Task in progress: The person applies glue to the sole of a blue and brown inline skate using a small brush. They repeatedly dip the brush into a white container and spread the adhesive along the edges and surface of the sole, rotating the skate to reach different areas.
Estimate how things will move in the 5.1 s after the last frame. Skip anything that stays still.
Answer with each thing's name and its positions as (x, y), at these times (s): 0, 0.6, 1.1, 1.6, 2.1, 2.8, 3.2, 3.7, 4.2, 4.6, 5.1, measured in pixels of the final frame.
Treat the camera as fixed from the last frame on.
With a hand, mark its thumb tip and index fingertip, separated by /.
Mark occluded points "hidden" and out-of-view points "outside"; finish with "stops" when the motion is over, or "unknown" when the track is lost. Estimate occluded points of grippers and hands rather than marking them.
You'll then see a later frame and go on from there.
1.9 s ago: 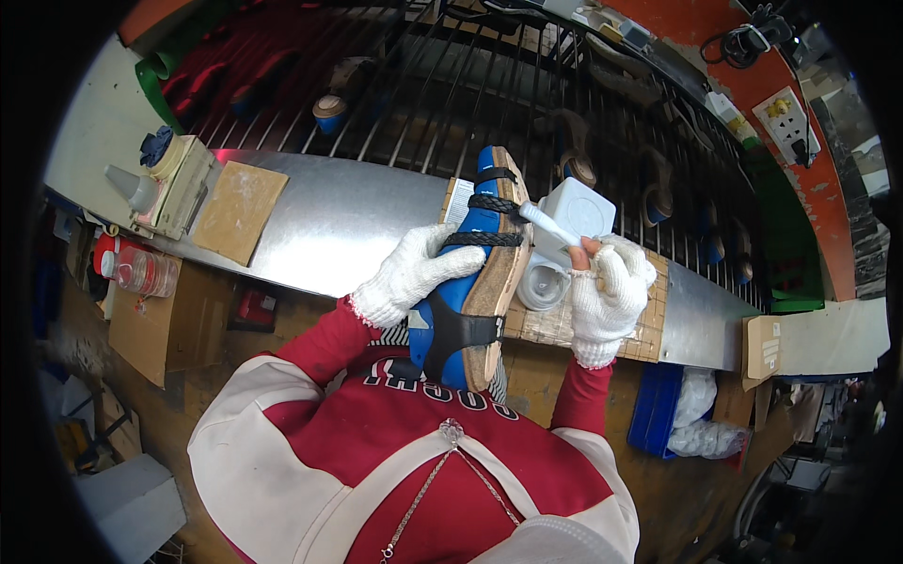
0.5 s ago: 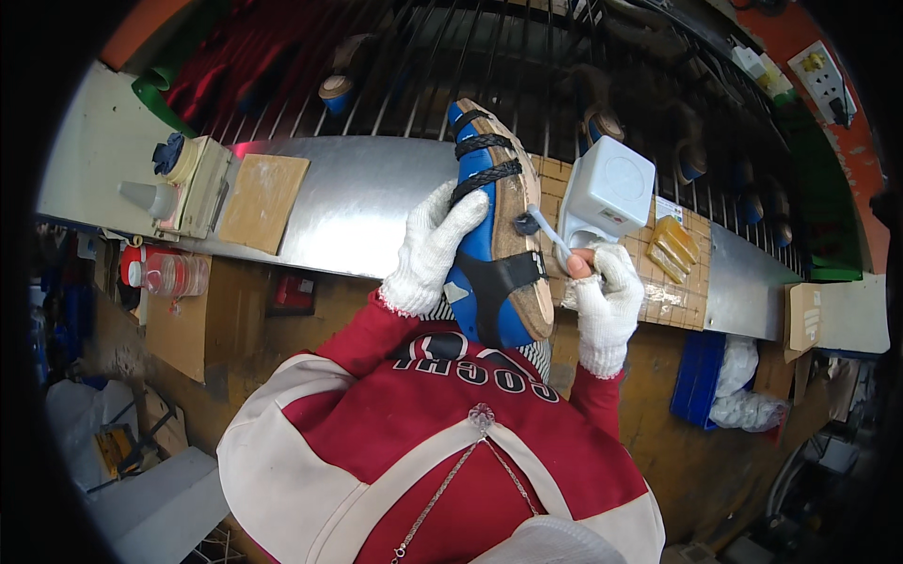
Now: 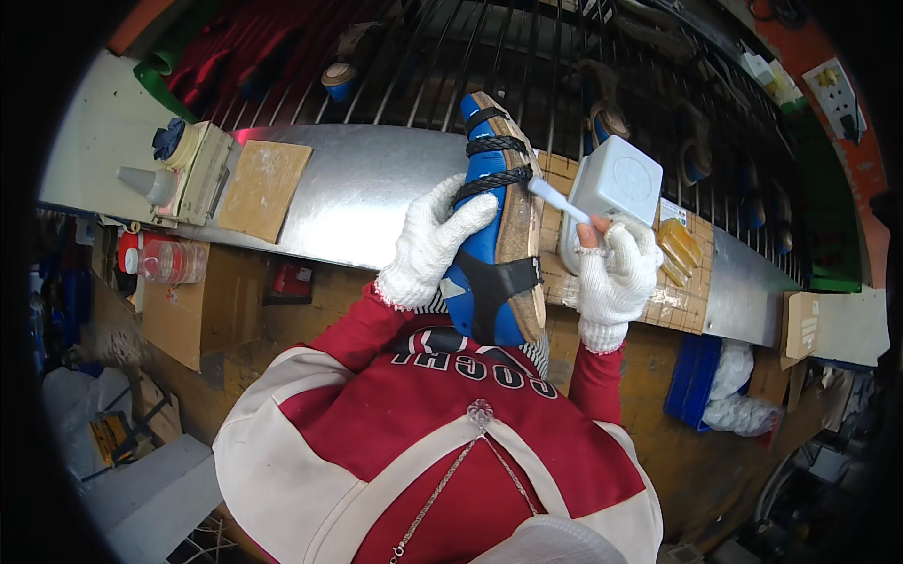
small glue brush: (563, 204) (549, 240) (547, 263) (546, 256) (544, 275) (537, 264) (556, 264) (549, 209) (510, 214) (545, 134) (620, 157)
black-strapped sandal on blue last: (498, 226) (494, 215) (492, 220) (489, 226) (472, 237) (455, 223) (466, 216) (478, 212) (483, 200) (484, 171) (455, 64)
left hand: (494, 201)/(494, 182) (500, 185)/(493, 161) (494, 176)/(492, 161) (500, 182)/(501, 164) (479, 187)/(486, 174) (473, 189)/(466, 164) (470, 160)/(479, 162) (520, 201)/(532, 175) (478, 198)/(501, 178) (425, 133)/(480, 147) (420, 61)/(437, 77)
right hand: (577, 231)/(592, 223) (570, 259)/(584, 250) (566, 278)/(576, 264) (568, 272)/(577, 257) (562, 290)/(564, 281) (560, 282)/(573, 271) (567, 280)/(576, 266) (561, 228)/(570, 211) (553, 224)/(566, 215) (576, 164)/(587, 162) (632, 185)/(634, 187)

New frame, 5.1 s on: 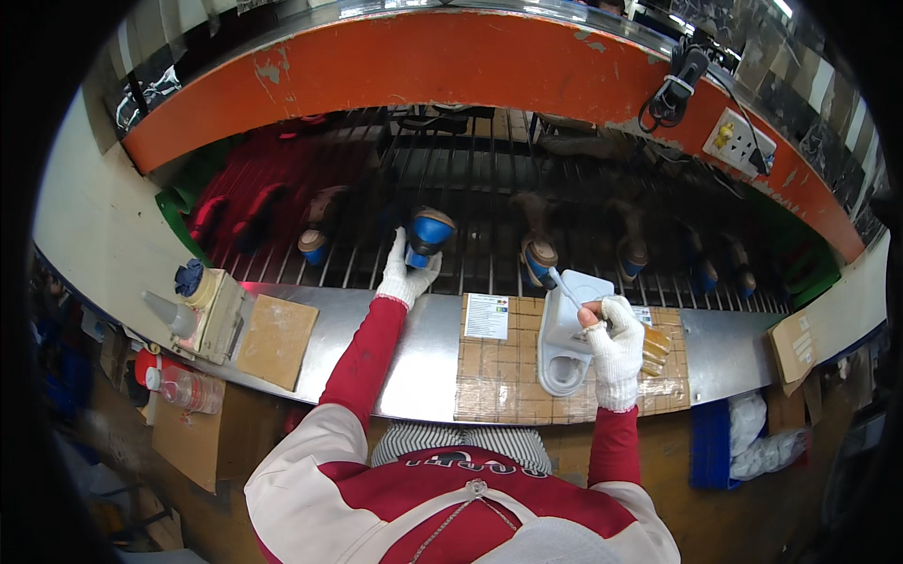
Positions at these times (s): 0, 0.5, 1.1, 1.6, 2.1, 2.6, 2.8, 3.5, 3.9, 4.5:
small glue brush: (567, 290) (542, 209) (547, 190) (585, 317) (586, 373) (585, 383) (586, 388) (545, 333) (541, 319) (540, 348)
black-strapped sandal on blue last: (427, 234) (402, 241) stops
tan-strapped sandal on blue last: (536, 247) (536, 247) (534, 244) (465, 337) (424, 384) (447, 384) (469, 379) (498, 375) (491, 371) (488, 367)
left hand: (399, 227)/(415, 238) (397, 251)/(422, 268) (450, 261)/(478, 266) (459, 355)/(481, 319) (460, 385)/(418, 325) (464, 376)/(434, 350) (480, 372)/(460, 352) (504, 379)/(481, 359) (497, 379)/(466, 354) (495, 370)/(463, 346)
right hand: (580, 311)/(584, 310) (534, 228)/(561, 223) (538, 217)/(550, 224) (581, 333)/(588, 325) (603, 390)/(610, 389) (601, 392)/(607, 393) (597, 395)/(599, 403) (554, 359)/(564, 350) (562, 334)/(575, 323) (562, 364)/(571, 347)

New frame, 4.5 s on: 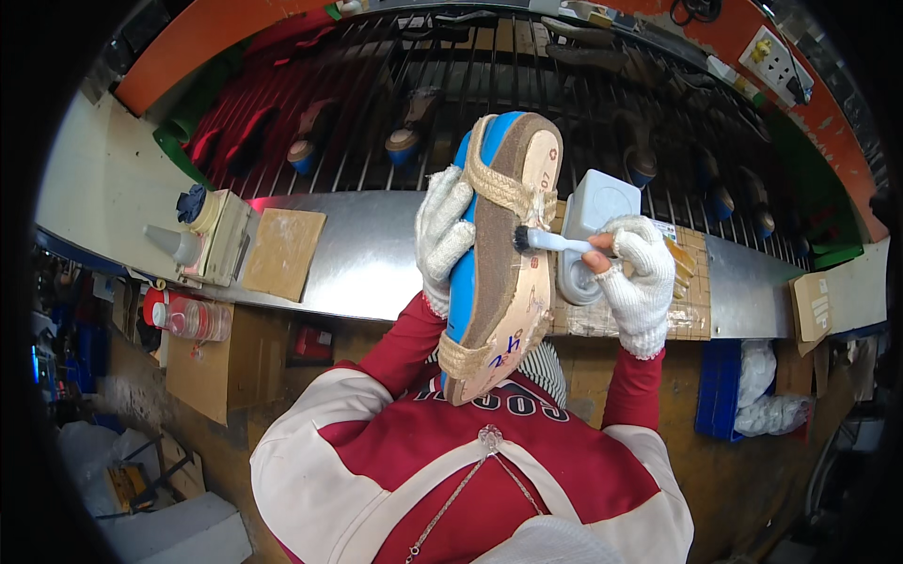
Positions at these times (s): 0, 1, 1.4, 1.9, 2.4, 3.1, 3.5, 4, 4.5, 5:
small glue brush: (557, 243) (548, 300) (583, 219) (545, 286) (545, 253) (523, 282) (502, 300) (505, 323) (508, 302) (580, 304)
tan-strapped sandal on blue last: (499, 257) (500, 229) (505, 236) (487, 233) (483, 232) (481, 224) (483, 229) (475, 227) (470, 235) (453, 221)
left hand: (507, 263)/(471, 229) (506, 216)/(468, 191) (511, 217)/(473, 189) (505, 226)/(460, 183) (498, 218)/(458, 182) (487, 212)/(450, 179) (469, 207)/(458, 172) (463, 217)/(464, 182) (485, 233)/(474, 192) (497, 252)/(480, 204)
right hand: (581, 261)/(591, 244) (567, 306)/(584, 291) (595, 248)/(611, 234) (561, 311)/(561, 306) (559, 283)/(569, 275) (545, 307)/(561, 294) (532, 314)/(547, 298) (541, 318)/(553, 305) (538, 309)/(555, 297) (583, 323)/(598, 316)

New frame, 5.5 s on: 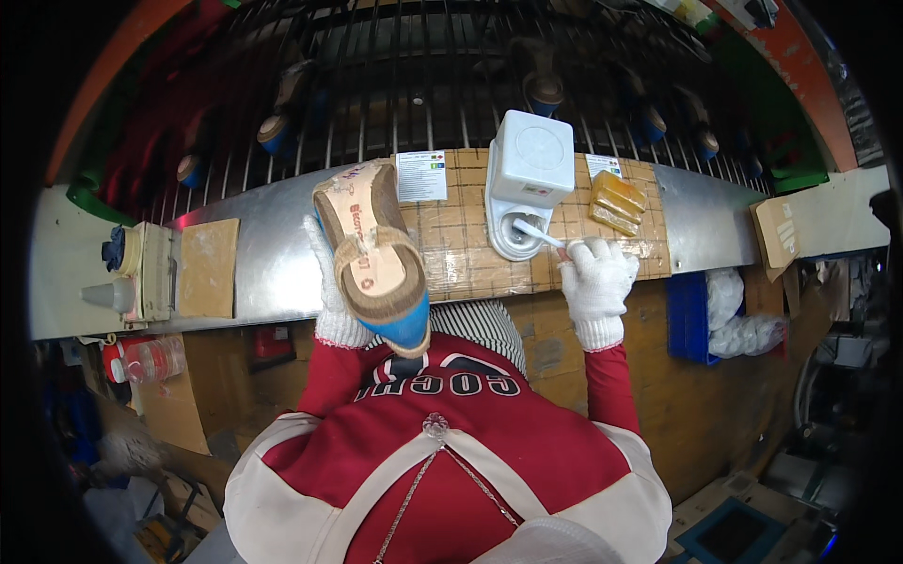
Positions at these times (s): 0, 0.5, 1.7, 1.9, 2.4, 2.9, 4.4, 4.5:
small glue brush: (539, 234) (539, 238) (467, 206) (466, 184) (453, 195) (458, 246) (444, 275) (443, 276)
tan-strapped sandal on blue last: (372, 254) (402, 241) (410, 249) (416, 251) (414, 254) (408, 235) (364, 239) (363, 240)
left hand: (314, 233)/(367, 209) (337, 199)/(399, 190) (382, 211)/(429, 199) (378, 199)/(427, 195) (367, 198)/(418, 192) (359, 181)/(407, 178) (313, 203)/(356, 181) (313, 204)/(355, 181)
right hand: (563, 260)/(571, 254) (562, 254)/(569, 257) (492, 207)/(501, 193) (492, 209)/(502, 194) (483, 212)/(493, 198) (486, 261)/(495, 242) (474, 294)/(484, 280) (473, 293)/(484, 279)

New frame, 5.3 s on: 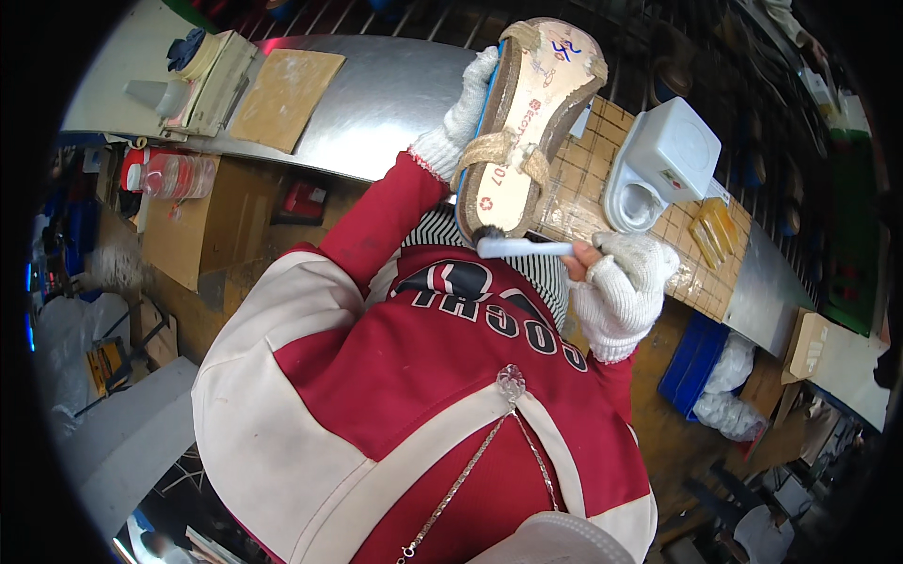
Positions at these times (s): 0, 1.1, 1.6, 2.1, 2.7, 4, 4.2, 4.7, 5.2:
small glue brush: (525, 248) (527, 253) (629, 78) (688, 186) (731, 62) (690, 213) (654, 249) (645, 218) (644, 226)
tan-strapped sandal on blue last: (525, 127) (550, 120) (586, 132) (547, 23) outside stops
tan-strapped sandal on blue last: (672, 73) (672, 73) (672, 73) (672, 73) (672, 73) (519, 158) (469, 119) (408, 118) (518, 151)
left hand: (484, 43)/(538, 61) (465, 42)/(554, 64) (472, 70)/(534, 91) (488, 24)/(538, 54) (521, 39)/(550, 52) (460, 164)/(531, 135) (467, 183)/(454, 115) (439, 123)/(470, 99) (462, 69)/(531, 75)
right hand: (565, 256)/(579, 249) (559, 268)/(580, 269) (649, 120)/(661, 121) (687, 216)/(692, 217) (729, 88)/(717, 93) (692, 231)/(680, 221) (664, 276)/(668, 279) (658, 253)/(665, 250) (653, 257)/(648, 255)

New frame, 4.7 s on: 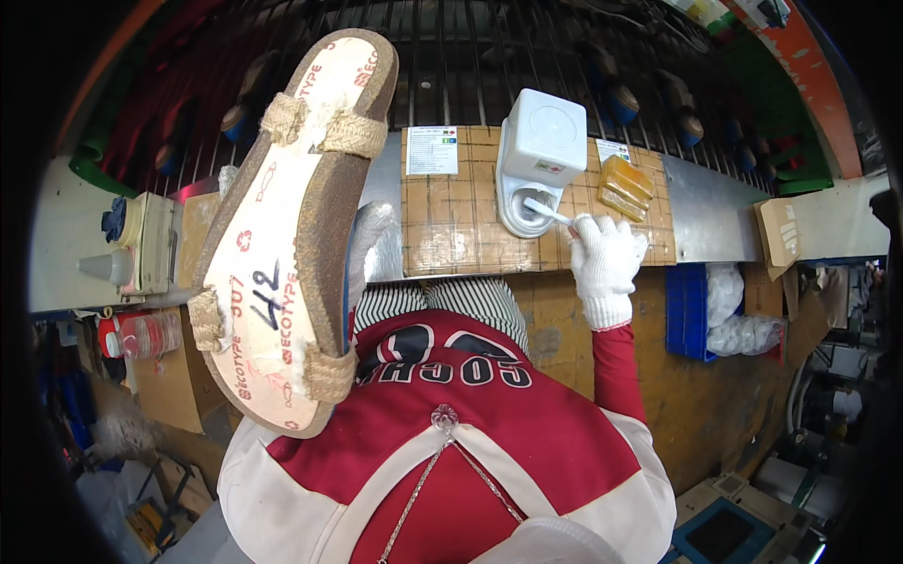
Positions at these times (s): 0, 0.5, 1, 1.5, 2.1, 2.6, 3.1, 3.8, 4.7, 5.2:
small glue brush: (547, 211) (550, 219) (491, 195) (509, 103) (494, 180) (486, 225) (486, 148) (491, 236) (487, 234) (487, 184)
tan-strapped sandal on blue last: (293, 233) (383, 221) (443, 197) (446, 210) (449, 198) (432, 184) (439, 195) (448, 182) (436, 169) (435, 169)
left hand: (323, 223)/(345, 187) (318, 172)/(377, 146) (400, 190)/(405, 117) (429, 220)/(419, 127) (434, 187)/(414, 116) (429, 168)/(400, 114) (429, 185)/(404, 131) (440, 176)/(412, 159) (437, 153)/(396, 108) (431, 147)/(395, 105)
right hand: (575, 236)/(578, 229) (570, 241)/(567, 242) (513, 226)/(521, 206) (538, 141)/(553, 127) (531, 188)/(540, 170) (513, 247)/(516, 231) (531, 183)/(541, 164) (509, 253)/(524, 235) (506, 264)/(513, 249) (514, 219)/(523, 201)

